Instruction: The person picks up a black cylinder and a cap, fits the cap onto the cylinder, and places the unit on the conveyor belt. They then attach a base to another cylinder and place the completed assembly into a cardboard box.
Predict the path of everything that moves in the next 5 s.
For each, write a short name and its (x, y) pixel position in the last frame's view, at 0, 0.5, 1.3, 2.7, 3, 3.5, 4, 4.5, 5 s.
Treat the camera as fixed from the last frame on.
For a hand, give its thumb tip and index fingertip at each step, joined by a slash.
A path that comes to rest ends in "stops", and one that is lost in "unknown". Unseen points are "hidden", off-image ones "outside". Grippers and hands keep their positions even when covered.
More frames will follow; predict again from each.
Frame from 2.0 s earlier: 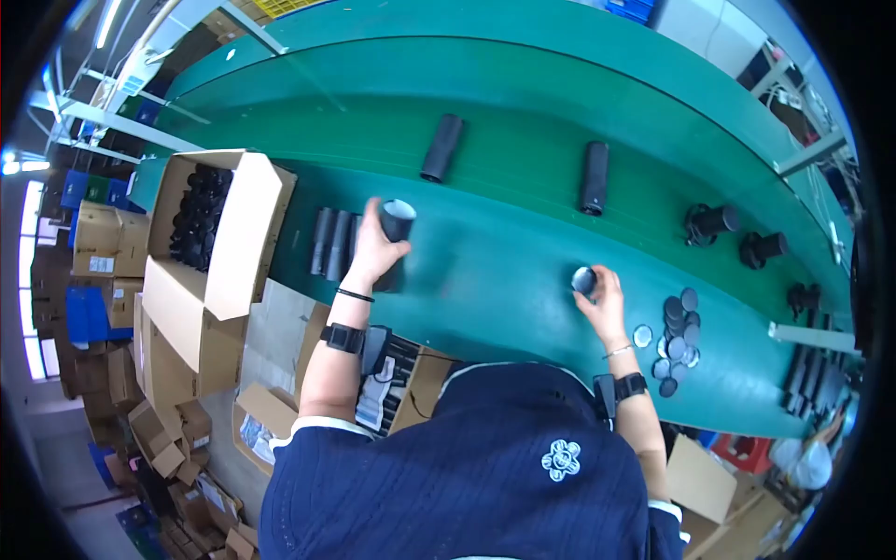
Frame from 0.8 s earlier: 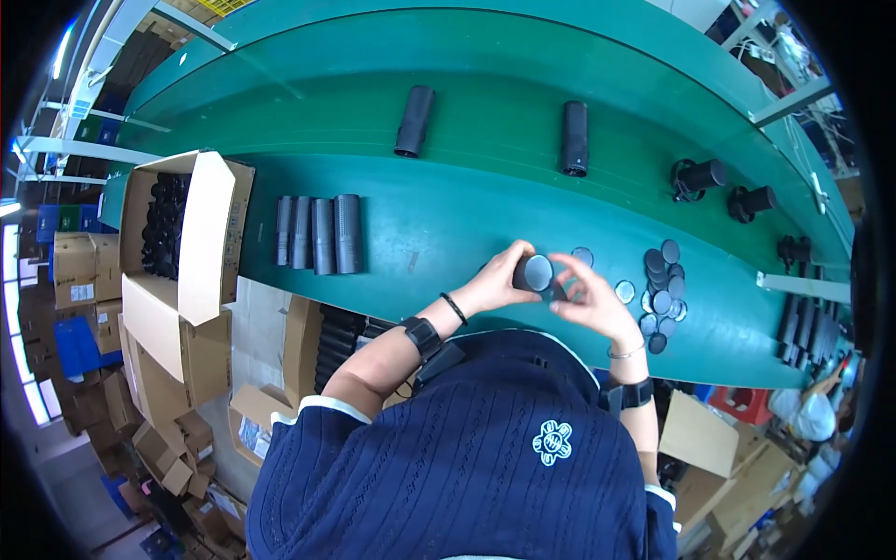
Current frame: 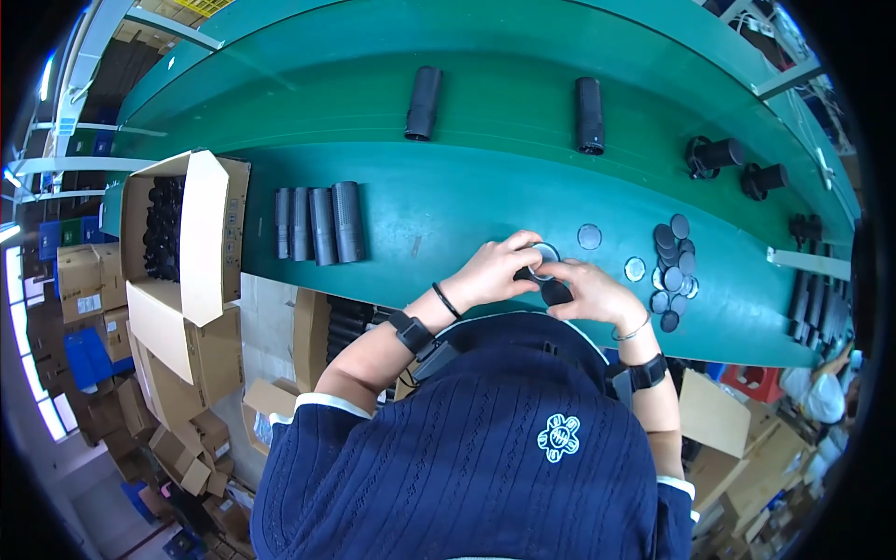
black cylinder housing: (535, 263) (532, 255) (523, 251) (512, 259) (511, 257) (509, 255) (505, 253) (549, 241) (457, 121)
round black cap: (556, 293) (551, 289) (563, 247) (552, 259) (551, 259) (541, 260) (529, 266) (528, 251) (448, 98)
left hand: (535, 290)/(528, 271) (531, 285)/(523, 269) (540, 276)/(540, 224) (553, 277)/(547, 243) (553, 278)/(547, 243) (545, 274)/(541, 241) (539, 283)/(539, 232) (542, 276)/(538, 225) (468, 158)/(447, 131)
right hand: (553, 313)/(540, 273) (551, 313)/(534, 272) (576, 265)/(568, 223) (556, 282)/(552, 247) (554, 282)/(550, 247) (547, 270)/(544, 242) (534, 266)/(523, 247) (535, 250)/(526, 235) (561, 243)/(552, 238)

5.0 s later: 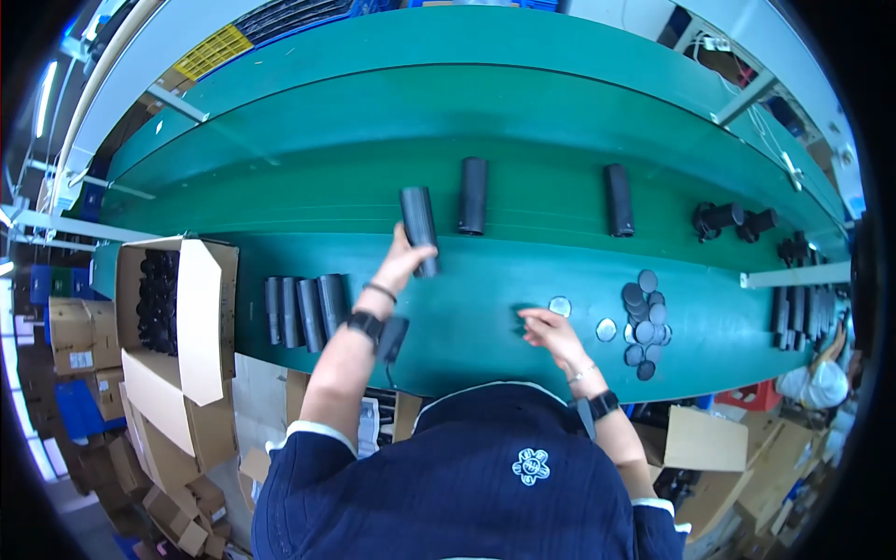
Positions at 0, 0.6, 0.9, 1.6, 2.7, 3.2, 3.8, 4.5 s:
black cylinder housing: (419, 231) (381, 200) stops
black cylinder housing: (335, 305) (335, 305) (336, 314) (483, 342) (484, 335) (483, 333) (497, 338) (493, 332)
round black cap: (560, 307) (558, 306) (558, 307) (513, 320) (521, 332) (502, 332) stops
left hand: (436, 249)/(415, 222) (357, 224)/(347, 217) (338, 287)/(312, 272) (485, 372)/(503, 318) (492, 353)/(496, 312) (495, 358)/(493, 303) (507, 363)/(507, 317) (509, 351)/(507, 322)
right hand: (528, 319)/(520, 315) (554, 317)/(568, 293) (556, 314)/(564, 292) (517, 318)/(518, 295) (525, 351)/(518, 310) (508, 352)/(493, 316) (510, 356)/(497, 325) (505, 360)/(493, 327)

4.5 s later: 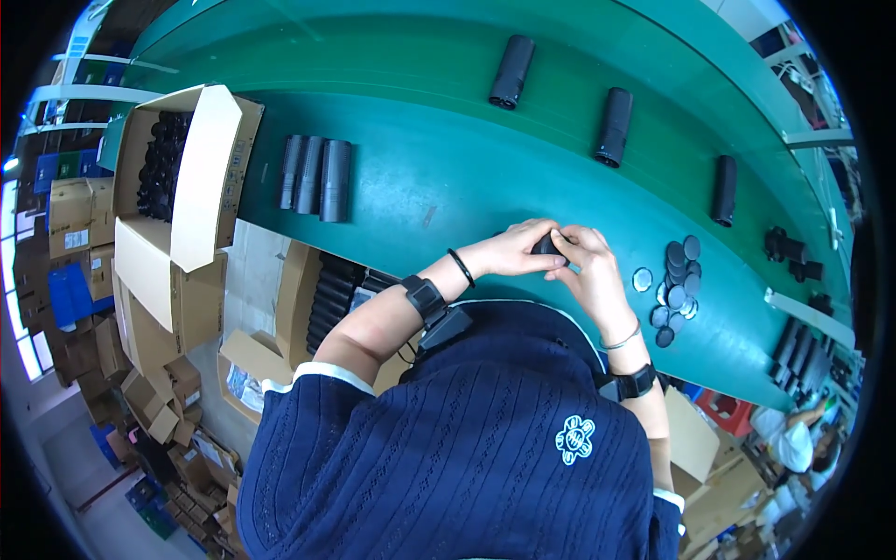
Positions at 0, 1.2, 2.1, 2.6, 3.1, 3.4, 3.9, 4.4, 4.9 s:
round black cap: (557, 245) (557, 248) (556, 251) (556, 249) (555, 249) (555, 249) (554, 251) (540, 258) (538, 251)
left hand: (561, 267)/(563, 235) (558, 277)/(560, 237) (552, 284)/(560, 235) (556, 284)/(564, 233) (560, 270)/(559, 235) (558, 271)/(559, 235) (558, 273)/(559, 239) (549, 277)/(552, 227) (549, 269)/(545, 221)
right hand: (555, 275)/(555, 234) (562, 273)/(559, 228) (555, 276)/(560, 231) (559, 276)/(562, 233) (558, 276)/(559, 234) (559, 276)/(558, 235) (557, 275)/(555, 234) (547, 256)/(537, 239) (548, 244)/(536, 234)

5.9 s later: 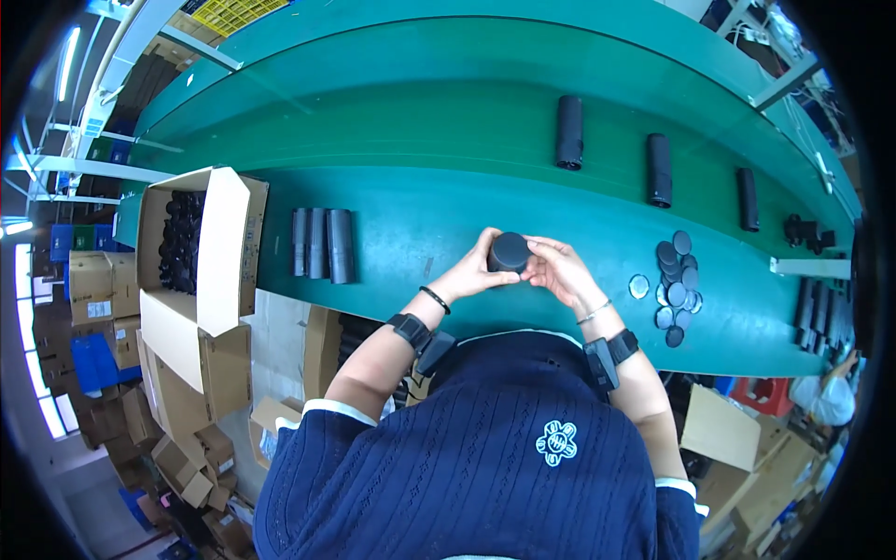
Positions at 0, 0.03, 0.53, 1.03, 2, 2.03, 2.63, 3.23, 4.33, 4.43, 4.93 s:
black cylinder housing: (505, 258) (504, 266) (506, 251) (527, 255) (479, 91) (476, 93) (524, 113) stops
round black cap: (510, 251) (508, 246) (518, 269) (510, 209) hidden hidden hidden hidden hidden hidden hidden
black cylinder with circuit board inside: hidden hidden hidden hidden hidden hidden hidden outside (556, 282) (560, 281) (555, 270)
left hand: (518, 270)/(513, 227) (514, 270)/(513, 231) (526, 293)/(530, 242) (514, 222)/(530, 213) (485, 122)/(459, 108) (484, 122)/(459, 108) (484, 232)/(486, 230) (479, 236)/(485, 204) (567, 299)/(560, 252) (567, 300)/(564, 252) (557, 298)/(559, 247)
right hand: (533, 240)/(521, 238) (533, 241)/(521, 239) (540, 266)/(528, 245) (543, 271)/(546, 230) (584, 294)/(580, 284) (584, 292)/(580, 281) unknown

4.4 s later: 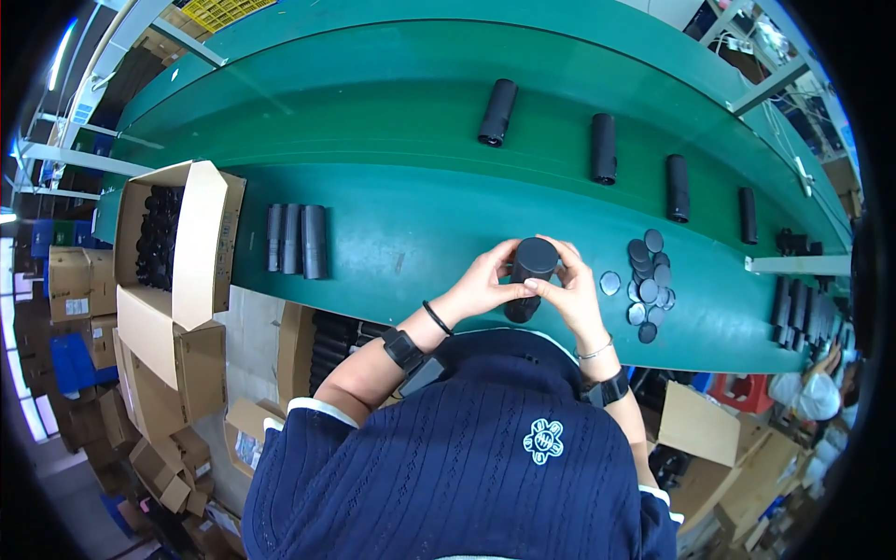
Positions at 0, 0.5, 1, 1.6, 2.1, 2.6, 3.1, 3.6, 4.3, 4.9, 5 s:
black cylinder with circuit board inside: (529, 277) (524, 266) (526, 272) (524, 278) (507, 253) (524, 266) (493, 266) (510, 268) (494, 255) (498, 261) (500, 265)
left hand: (534, 292)/(531, 245) (525, 290)/(526, 240) (527, 286)/(526, 238) (525, 294)/(533, 244) (516, 281)/(528, 246) (531, 287)/(526, 241) (527, 279)/(521, 234) (530, 277)/(520, 230) (463, 217)/(486, 228) (470, 215)/(482, 211) (483, 223)/(484, 202)
right hand: (528, 284)/(540, 238) (520, 289)/(532, 243) (528, 278)/(536, 241) (538, 273)/(534, 245) (546, 269)/(536, 248) (549, 257)/(536, 248) (531, 259)/(530, 237) (535, 263)/(532, 232) (533, 269)/(514, 254) (520, 271)/(496, 275) (512, 282)/(495, 274)

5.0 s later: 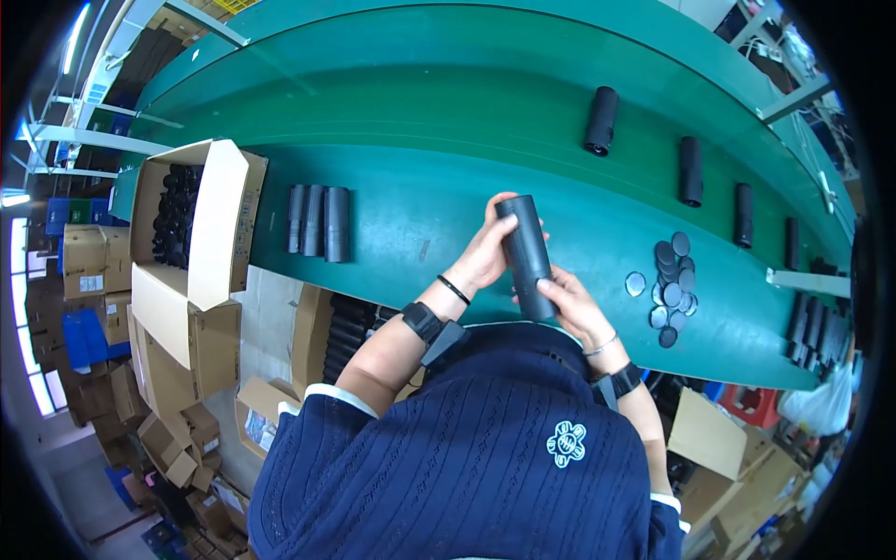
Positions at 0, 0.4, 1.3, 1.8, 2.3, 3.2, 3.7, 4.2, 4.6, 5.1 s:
black cylinder with circuit board inside: (526, 258) (542, 247) (553, 257) (536, 268) (538, 267) (543, 257) (537, 261) (540, 258) (535, 260) (541, 265)
left hand: (515, 216)/(516, 193) (548, 265)/(545, 205) (567, 287)/(565, 233) (548, 280)/(548, 236) (551, 277)/(546, 236) (550, 281)/(550, 237) (542, 284)/(544, 240) (544, 262)/(547, 239) (540, 283)/(543, 239) (535, 270)/(539, 232)
right hand: (542, 278)/(524, 268) (533, 289)/(548, 245) (540, 290)/(550, 246) (546, 273)/(554, 234) (542, 274)/(554, 236) (542, 278)/(557, 235) (545, 281)/(550, 238) (558, 265)/(550, 239) (545, 281)/(551, 239) (535, 282)/(549, 235)

